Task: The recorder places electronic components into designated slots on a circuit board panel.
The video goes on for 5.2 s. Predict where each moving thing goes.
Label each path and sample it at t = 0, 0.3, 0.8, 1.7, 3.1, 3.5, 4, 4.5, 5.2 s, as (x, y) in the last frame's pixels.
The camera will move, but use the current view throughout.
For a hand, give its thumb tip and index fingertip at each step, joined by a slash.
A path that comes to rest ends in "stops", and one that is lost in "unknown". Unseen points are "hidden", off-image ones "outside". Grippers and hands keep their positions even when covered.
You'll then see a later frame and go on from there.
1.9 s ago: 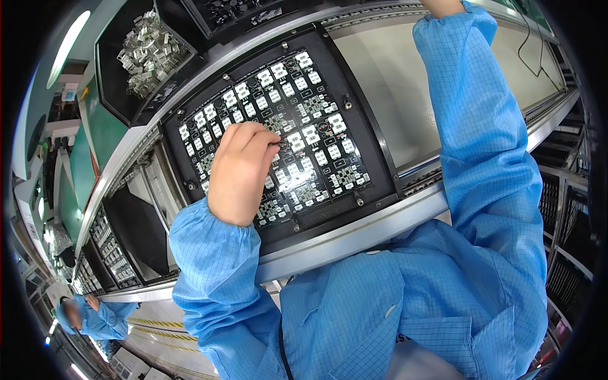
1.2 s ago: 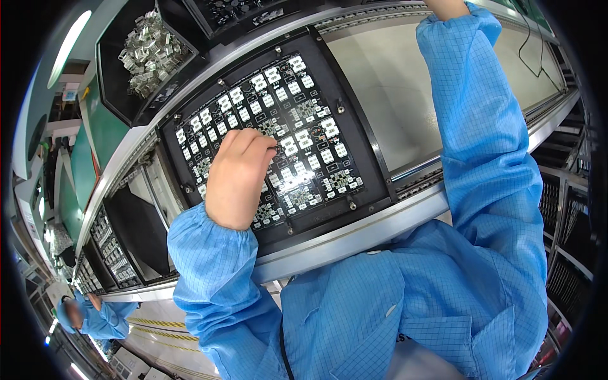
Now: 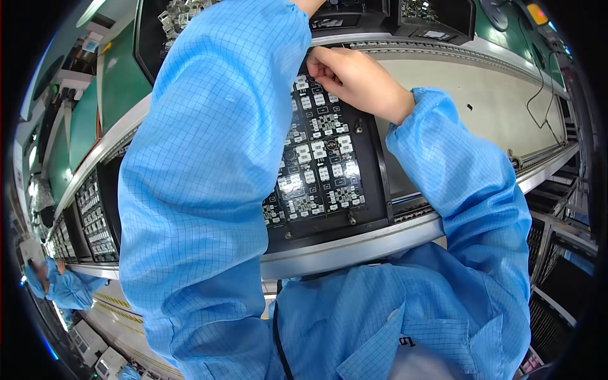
black tray with circuit board panel: (288, 157) (288, 157) (288, 157) (288, 157) (288, 157) (288, 157) (288, 157) (271, 143) (274, 138)
small black round component: hidden hidden hidden hidden hidden hidden (289, 73) (282, 62) hidden
left hand: outside outside outside outside outside outside (281, 72)/(287, 61) (272, 70)/(289, 56) (271, 68)/(306, 55)
right hand: (318, 77)/(318, 68) (313, 81)/(308, 73) outside (399, 6)/outside (411, 7)/outside (415, 8)/(407, 3) outside (365, 184)/(344, 185) (377, 174)/(359, 171)

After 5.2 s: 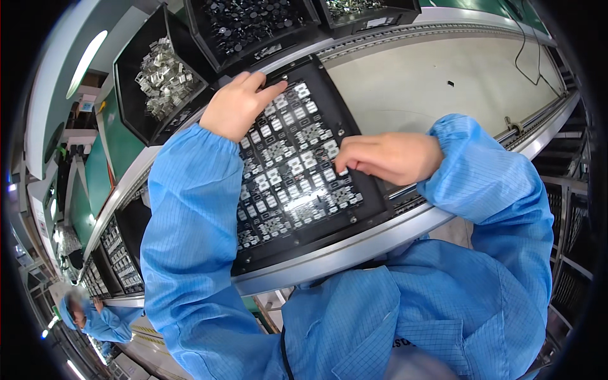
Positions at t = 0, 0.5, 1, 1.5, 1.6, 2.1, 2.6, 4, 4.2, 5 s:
small black round component: hidden hidden hidden hidden hidden hidden hidden hidden (208, 55) (300, 152)
left hand: (257, 102)/(283, 84) (280, 92)/(289, 83) (279, 98)/(285, 78) (279, 94)/(287, 79) (280, 95)/(288, 80) (280, 98)/(288, 89) (289, 95)/(299, 84) (197, 56)/(197, 47) (199, 60)/(200, 53) (293, 153)/(307, 143)
right hand: (362, 171)/(344, 172) (364, 161)/(344, 154) (364, 162)/(345, 158) (365, 162)/(348, 158) (365, 163)/(348, 159) (365, 171)/(348, 169) (363, 186)/(344, 184) (336, 152)/(330, 142) (337, 153)/(328, 143) (355, 115)/(348, 95)

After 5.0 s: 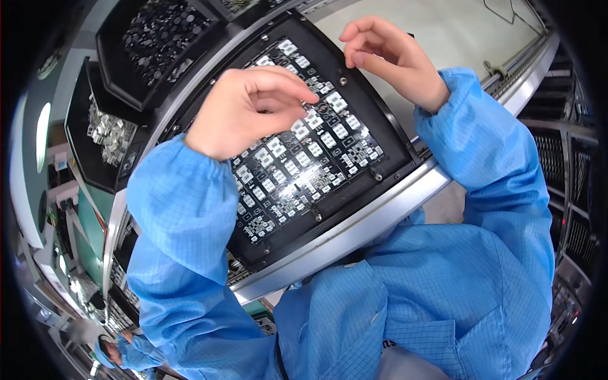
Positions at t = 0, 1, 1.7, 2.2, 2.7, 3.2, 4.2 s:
handful of silver USB connectors: hidden hidden hidden (120, 100) (92, 126) (109, 169) (202, 226)
small black round component: (306, 109) (321, 110) (325, 110) (325, 110) hidden hidden hidden
left hand: (298, 112)/(311, 97) (313, 115)/(325, 106) (92, 123)/(85, 105) (137, 99)/(122, 80) (82, 130)/(83, 115) (94, 161)/(97, 153) (186, 210)/(189, 204)
right hand: (355, 59)/(343, 41) (365, 68)/(347, 47) (366, 100)/(352, 66) (372, 94)/(355, 63) (380, 87)/(360, 56) (383, 74)/(366, 48) (256, 174)/(242, 166)

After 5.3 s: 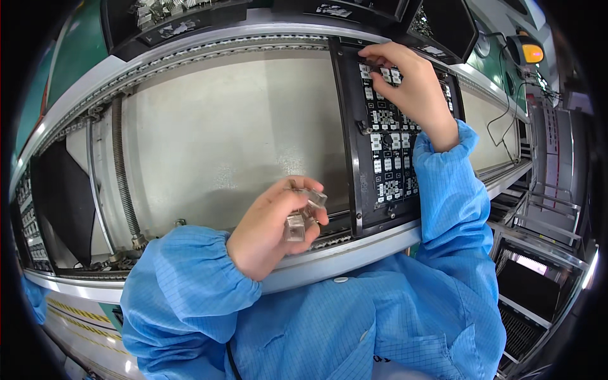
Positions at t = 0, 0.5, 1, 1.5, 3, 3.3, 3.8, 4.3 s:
handful of silver USB connectors: (301, 217) (309, 219) (316, 221) (314, 205) (295, 203) (293, 203) (293, 206) (307, 217)
silver USB connector: (373, 67) (364, 72) (363, 74) (321, 76) stops
silver USB connector: (316, 199) (328, 209) (336, 210) (339, 189) (347, 145) (342, 146) (338, 148) (335, 152)
left hand: (301, 191)/(315, 186) (317, 204)/(332, 199) (327, 206)/(340, 200) (328, 182)/(344, 180) (298, 179)/(317, 182) (298, 178)/(316, 182) (300, 179)/(320, 177) (328, 188)/(348, 194)
right hand: (376, 75)/(364, 54) (372, 78)/(357, 52) (369, 78)/(354, 53) (373, 124)/(361, 93) (357, 152)/(338, 131) (352, 156)/(333, 129) (349, 156)/(335, 120) (348, 207)/(332, 184)

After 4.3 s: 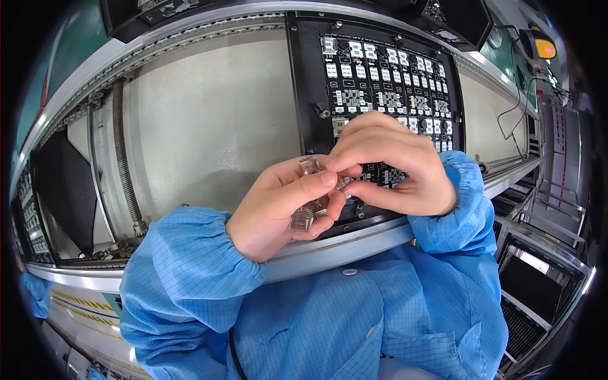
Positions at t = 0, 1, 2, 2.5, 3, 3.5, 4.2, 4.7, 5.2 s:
handful of silver USB connectors: (310, 198) (285, 174) (290, 161) (291, 162) (292, 165) (294, 163) (291, 163) (277, 156) (272, 158)
silver USB connector: (342, 181) (351, 156) (387, 44) (377, 52) (371, 54) (366, 53) (360, 51) stops
left hand: (333, 167)/(354, 174) (325, 163)/(332, 162) (272, 119)/(303, 131) (282, 132)/(315, 138) (283, 133)/(316, 140) (285, 133)/(316, 138) (283, 128)/(315, 134) (264, 121)/(295, 124) (259, 122)/(290, 125)
right hand: (353, 188)/(338, 163) (355, 172)/(340, 146) (389, 52)/(377, 33) (381, 60)/(367, 32) (376, 60)/(362, 32) (370, 61)/(358, 30) (364, 59)/(350, 31) (360, 58)/(347, 30) unknown

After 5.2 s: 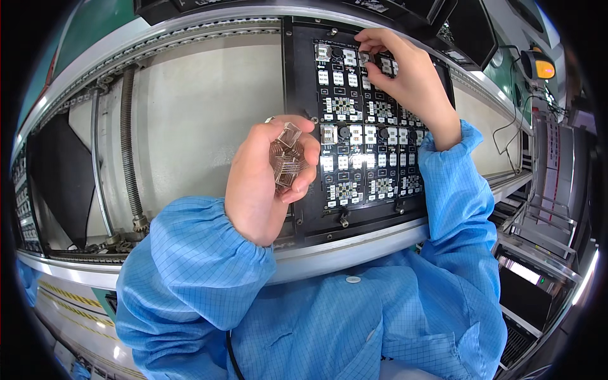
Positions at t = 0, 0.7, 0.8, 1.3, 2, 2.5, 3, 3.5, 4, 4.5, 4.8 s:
handful of silver USB connectors: (287, 157) (295, 164) (306, 164) (329, 174) (322, 180) (270, 145) (303, 169) (272, 177) (297, 177) (319, 166) (330, 172)
silver USB connector: hidden hidden hidden (362, 146) (369, 135) (344, 74) (353, 108) (363, 159) (412, 131) (392, 138) (393, 139)
left hand: (277, 120)/(307, 126) (286, 126)/(318, 132) (298, 127)/(331, 133) (330, 128)/(355, 137) (321, 131)/(352, 135) (258, 110)/(281, 113) (308, 132)/(333, 127) (277, 136)/(303, 137) (297, 128)/(320, 130) (326, 119)/(354, 123) (338, 125)/(364, 129)

